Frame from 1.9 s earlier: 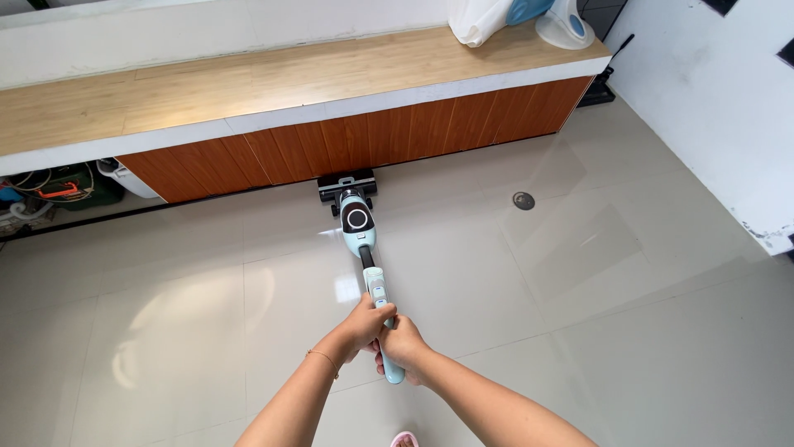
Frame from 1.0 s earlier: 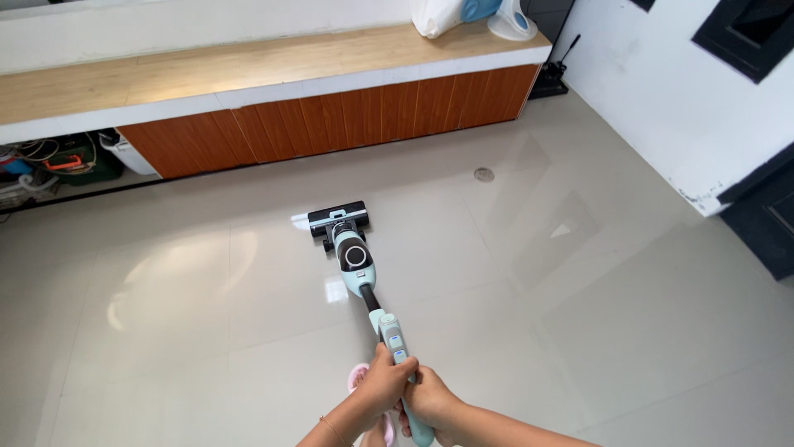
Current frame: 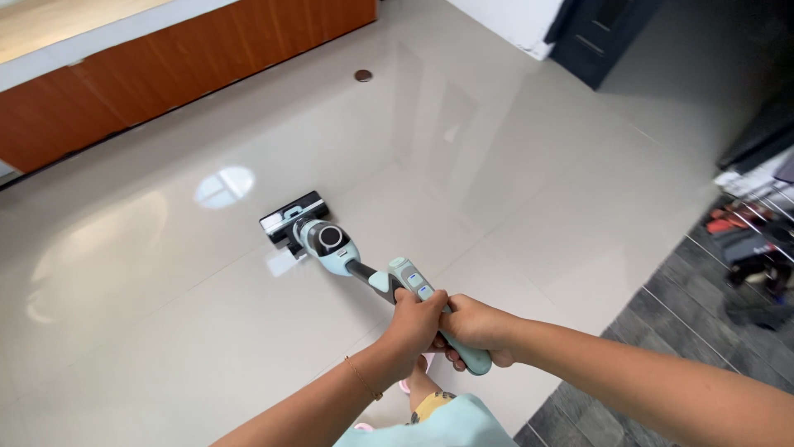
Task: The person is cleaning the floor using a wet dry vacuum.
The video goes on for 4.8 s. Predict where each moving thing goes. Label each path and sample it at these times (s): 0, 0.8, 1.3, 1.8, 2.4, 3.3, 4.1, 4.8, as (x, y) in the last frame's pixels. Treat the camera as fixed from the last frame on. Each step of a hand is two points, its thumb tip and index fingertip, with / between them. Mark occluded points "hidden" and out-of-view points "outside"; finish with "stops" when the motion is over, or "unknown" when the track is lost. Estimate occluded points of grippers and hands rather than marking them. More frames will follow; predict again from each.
mint green wet dry vacuum: (340, 253) (374, 280) (378, 238) (385, 178) (314, 121) (285, 99) (365, 163) (414, 225)
left hand: (446, 296)/(429, 306) (466, 341)/(437, 354) (446, 319)/(423, 320) (462, 226)/(449, 233) (373, 162)/(362, 170) (342, 148)/(332, 155) (440, 199)/(424, 207) (510, 263)/(483, 275)
right hand: (432, 316)/(435, 331) (423, 363)/(414, 373) (413, 331)/(407, 350) (452, 243)/(448, 252) (366, 181)/(366, 187) (339, 163)/(335, 166) (436, 220)/(437, 228) (491, 302)/(484, 310)

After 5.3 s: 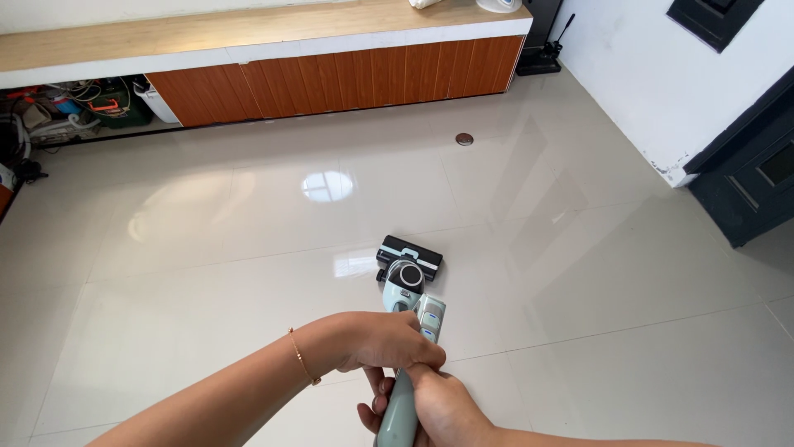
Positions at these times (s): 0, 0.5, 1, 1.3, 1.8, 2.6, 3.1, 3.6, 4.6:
mint green wet dry vacuum: (403, 296) (434, 263) (467, 211) (461, 175) (444, 123) (435, 131) (474, 177) (518, 220) (507, 262)
left hand: (445, 358)/(421, 359) (476, 353)/(453, 344) (517, 278)/(501, 280) (504, 233)/(491, 236) (475, 174)/(465, 178) (468, 190)/(458, 193) (527, 243)/(511, 245) (584, 280)/(559, 285) (539, 328)/(505, 334)
right hand: (413, 364)/(395, 376) (451, 349)/(431, 359) (496, 287)/(491, 297) (490, 240)/(487, 253) (463, 183)/(460, 189) (460, 204)/(455, 207) (513, 259)/(511, 265) (564, 295)/(561, 306) (499, 325)/(484, 335)

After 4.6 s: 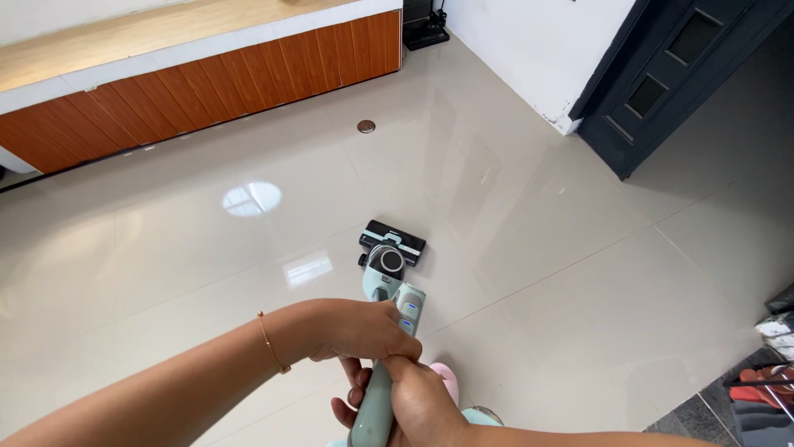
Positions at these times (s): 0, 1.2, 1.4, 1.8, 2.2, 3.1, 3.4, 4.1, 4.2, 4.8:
mint green wet dry vacuum: (385, 281) (442, 133) (433, 117) (404, 88) (397, 85) (448, 148) (471, 174) (472, 253) (466, 264) (479, 229)
left hand: (421, 350)/(396, 360) (491, 180)/(479, 187) (480, 164)/(467, 172) (448, 134)/(438, 141) (443, 133)/(433, 139) (506, 198)/(492, 204) (532, 215)/(515, 225) (522, 295)/(502, 314) (511, 306)/(491, 324) (501, 292)/(476, 302)
right hand: (389, 351)/(372, 370) (484, 188)/(480, 198) (473, 174)/(468, 181) (443, 147)/(439, 152) (438, 143)/(434, 148) (502, 212)/(494, 218) (524, 230)/(516, 239) (488, 305)/(481, 317) (474, 317)/(471, 328) (473, 284)/(460, 295)

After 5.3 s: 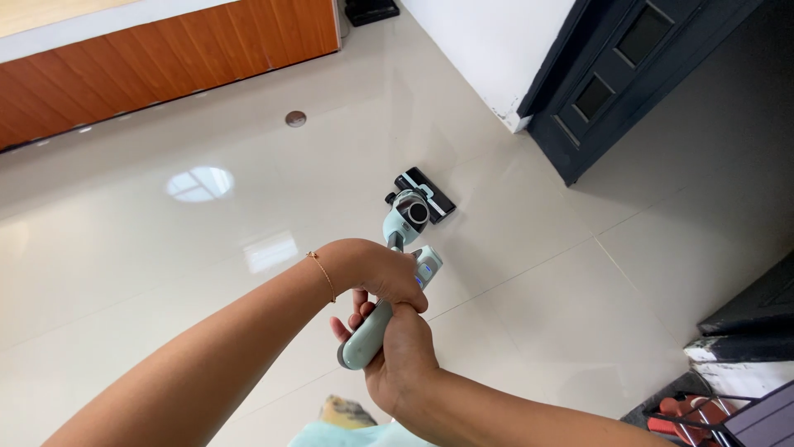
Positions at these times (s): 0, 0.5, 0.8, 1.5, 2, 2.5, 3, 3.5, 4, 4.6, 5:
mint green wet dry vacuum: (406, 225) (457, 171) (469, 150) (513, 152) (558, 162) (561, 137) (558, 107) (521, 90) (549, 122) (671, 185) (693, 180)
left hand: (417, 307)/(395, 300) (454, 248)/(432, 245) (459, 224)/(442, 219) (531, 223)/(522, 221) (604, 233)/(587, 231) (618, 188)/(609, 199) (617, 168)/(602, 167) (563, 141)/(552, 147) (616, 185)/(598, 188) outside/(786, 260) outside
right hand: (383, 303)/(370, 302) (428, 235)/(411, 238) (434, 217)/(417, 218) (516, 229)/(503, 237) (587, 240)/(573, 248) (600, 197)/(591, 208) (601, 176)/(598, 182) (546, 160)/(554, 160) (597, 206)/(604, 205) outside outside

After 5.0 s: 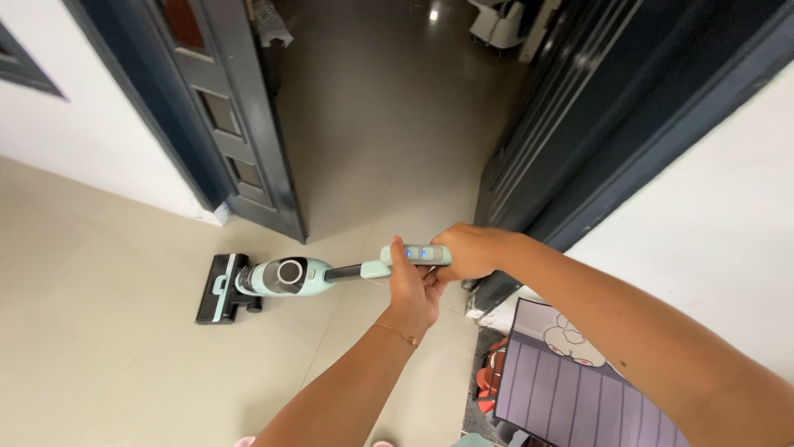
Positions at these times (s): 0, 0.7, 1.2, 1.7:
mint green wet dry vacuum: (309, 276) (153, 301) (23, 343) (39, 350)
left hand: (394, 240)/(430, 247) (238, 267)/(279, 272) (112, 325)/(162, 337) (144, 337)/(160, 354)
right hand: (439, 284)/(442, 269) (276, 298)/(287, 292) (139, 368)/(164, 355) (170, 380)/(190, 367)

